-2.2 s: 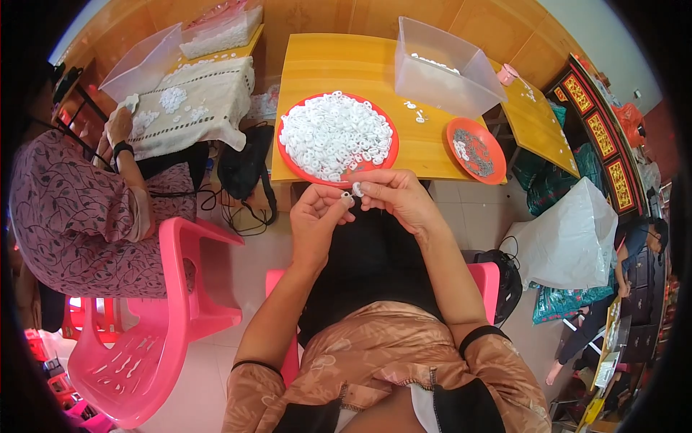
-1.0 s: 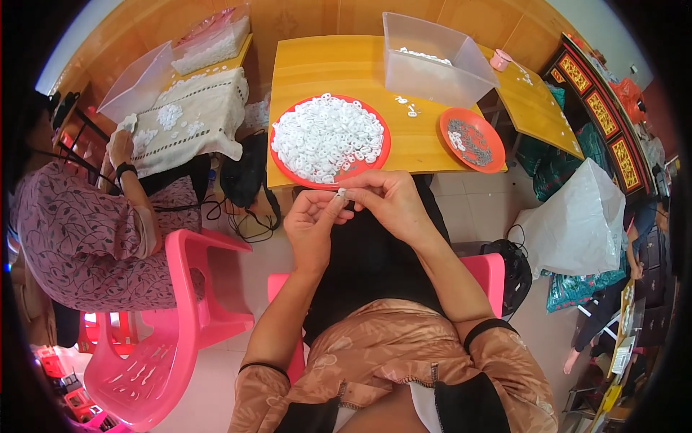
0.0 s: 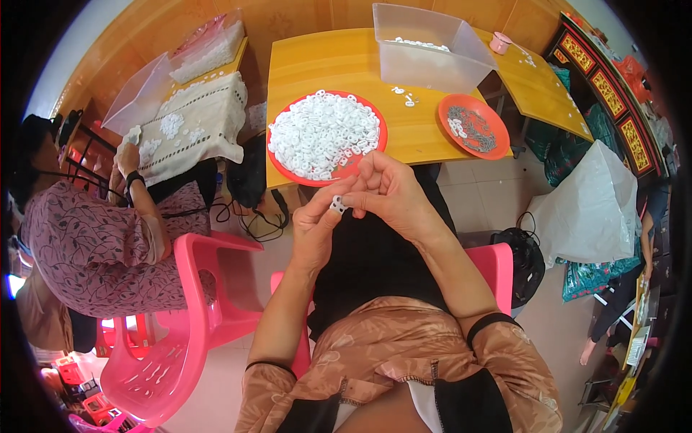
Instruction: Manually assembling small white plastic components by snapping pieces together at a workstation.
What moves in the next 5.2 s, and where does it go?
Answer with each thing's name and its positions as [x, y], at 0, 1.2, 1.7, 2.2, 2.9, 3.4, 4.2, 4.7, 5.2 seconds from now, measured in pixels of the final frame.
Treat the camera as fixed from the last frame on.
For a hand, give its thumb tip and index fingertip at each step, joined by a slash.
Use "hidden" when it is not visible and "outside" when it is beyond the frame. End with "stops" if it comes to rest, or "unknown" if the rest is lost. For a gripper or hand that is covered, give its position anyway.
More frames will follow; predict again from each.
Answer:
white plastic clip housing: [338, 204] [327, 196] [331, 200] [328, 204] [323, 196] [326, 190] [326, 189] [332, 189] [337, 194]
left hand: [342, 209]/[351, 186] [324, 199]/[332, 179] [320, 203]/[333, 183] [319, 205]/[332, 188] [315, 200]/[325, 180] [326, 196]/[326, 177] [327, 197]/[326, 183] [331, 197]/[332, 189] [330, 194]/[333, 191]
right hand: [349, 199]/[368, 184] [336, 208]/[343, 200] [332, 215]/[340, 190] [329, 217]/[338, 200] [335, 200]/[333, 203] [342, 190]/[330, 195] [340, 194]/[341, 190] [344, 186]/[341, 187] [347, 193]/[345, 193]

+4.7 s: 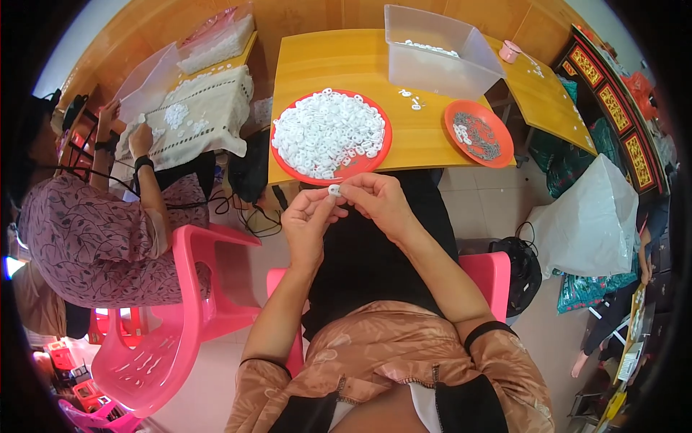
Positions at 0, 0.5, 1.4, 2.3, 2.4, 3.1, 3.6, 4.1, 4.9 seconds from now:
white plastic clip housing: [334, 189] [339, 195] [342, 198] [342, 199] [342, 199] [334, 198] [317, 189] [337, 194] [330, 196]
left hand: [333, 197]/[334, 189] [332, 194]/[335, 192] [347, 203]/[348, 186] [345, 207]/[348, 181] [345, 207]/[347, 182] [333, 200]/[341, 183] [316, 193]/[321, 178] [341, 205]/[337, 181] [329, 200]/[336, 182]
right hand: [346, 188]/[343, 188] [349, 194]/[347, 194] [355, 196]/[358, 195] [356, 196]/[356, 200] [356, 197]/[356, 200] [348, 198]/[350, 199] [342, 201]/[341, 200] [351, 189]/[345, 199] [347, 196]/[339, 200]

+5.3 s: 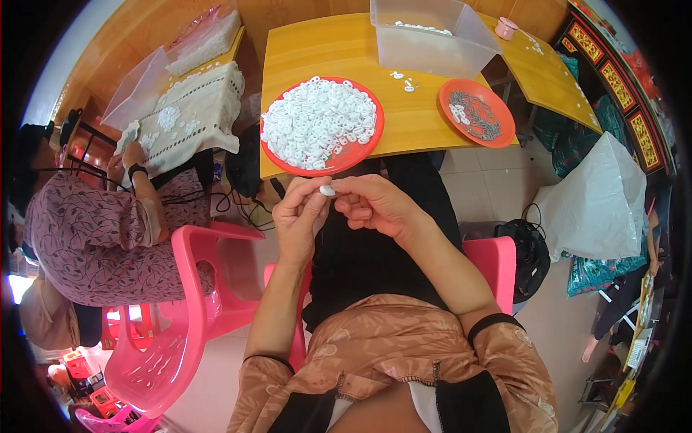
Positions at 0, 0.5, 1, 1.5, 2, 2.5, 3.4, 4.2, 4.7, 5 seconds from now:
white plastic clip housing: [327, 191] [323, 190] [317, 190] [313, 191] [313, 190] [283, 181] [212, 90] hidden hidden hidden
left hand: [325, 195]/[328, 177] [322, 193]/[327, 181] [322, 194]/[329, 180] [320, 195]/[327, 181] [317, 192]/[325, 179] [282, 184]/[284, 175] [211, 109]/[201, 97] [398, 239]/[396, 235] [393, 228]/[392, 224] [382, 198]/[383, 188]
right hand: [342, 181]/[338, 195] [337, 183]/[339, 199] [335, 186]/[338, 203] [332, 188]/[329, 201] [332, 188]/[327, 202] [343, 175]/[333, 187] [345, 182]/[338, 189] [371, 134]/[376, 131] [351, 138]/[356, 135] [352, 140]/[356, 137]

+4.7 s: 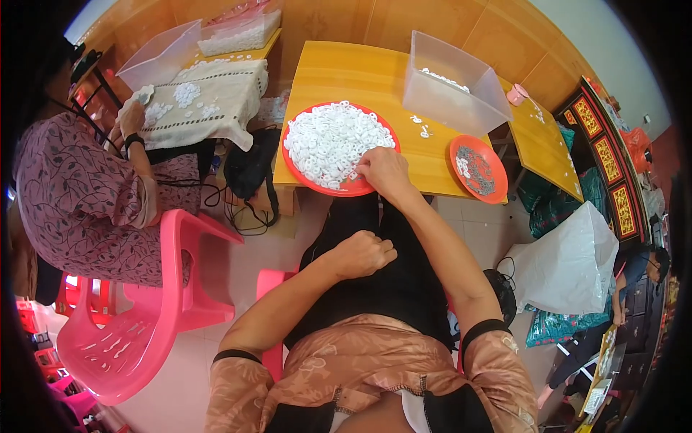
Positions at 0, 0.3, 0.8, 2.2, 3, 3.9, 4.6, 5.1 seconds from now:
small white plastic ring insert: hidden hidden hidden [346, 181] [314, 162] [320, 164] [345, 173] [347, 179]
left hand: [385, 259]/[385, 254] [383, 229]/[387, 220] [349, 180]/[352, 170] [347, 185]/[349, 177] [312, 166]/[312, 158] [318, 168]/[318, 160] [341, 180]/[343, 168] [347, 183]/[349, 173]
right hand: [362, 167]/[368, 165] [362, 169]/[366, 167] [356, 181]/[357, 184] [375, 172]/[381, 170] [357, 173]/[362, 169] [350, 180]/[358, 175] [360, 179]/[356, 164] [364, 185]/[360, 172]

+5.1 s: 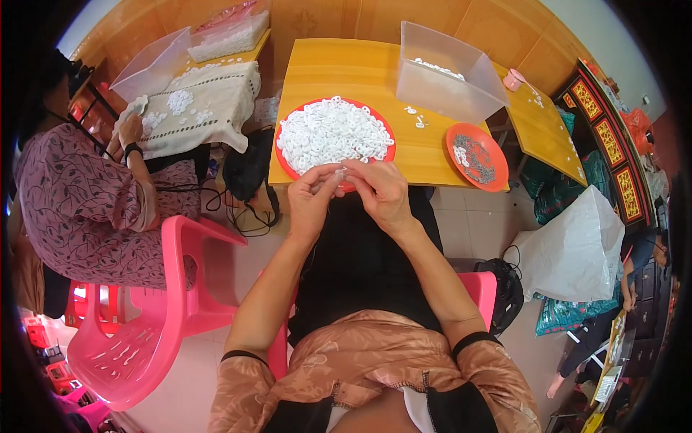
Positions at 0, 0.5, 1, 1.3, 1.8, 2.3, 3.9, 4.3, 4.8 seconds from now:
small white plastic ring insert: [341, 172] [346, 177] [350, 176] [352, 179] [355, 185] [344, 173] [335, 169] [338, 171] [343, 174]
left hand: [341, 176]/[343, 166] [345, 180]/[347, 170] [349, 182]/[351, 172] [351, 182]/[354, 174] [353, 186]/[356, 182] [345, 176]/[347, 170] [336, 173]/[337, 167] [338, 175]/[339, 169] [342, 176]/[342, 171]
right hand: [357, 177]/[353, 163] [359, 178]/[360, 159] [359, 180]/[373, 172] [365, 181]/[377, 174] [363, 184]/[378, 185] [375, 165]/[377, 160] [354, 178]/[352, 165] [357, 178]/[358, 162] [367, 168]/[360, 159]

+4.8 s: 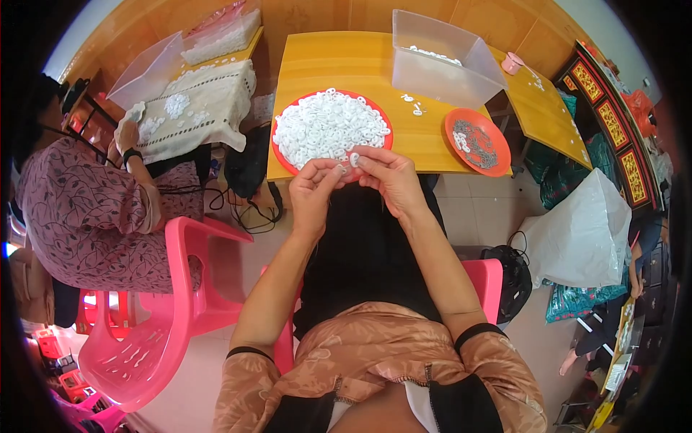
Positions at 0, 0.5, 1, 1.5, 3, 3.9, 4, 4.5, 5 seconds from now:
white plastic clip housing: [355, 159] [353, 165] [353, 163] [350, 165] [342, 174] [339, 175] [340, 175] [344, 167] [343, 170]
right hand: [365, 159]/[358, 150] [363, 163]/[355, 156] [362, 162]/[357, 152] [362, 167]/[355, 157] [357, 169]/[351, 188] [339, 189]/[352, 175] [338, 189]/[352, 175] [358, 169]/[354, 189] [366, 163]/[343, 175]

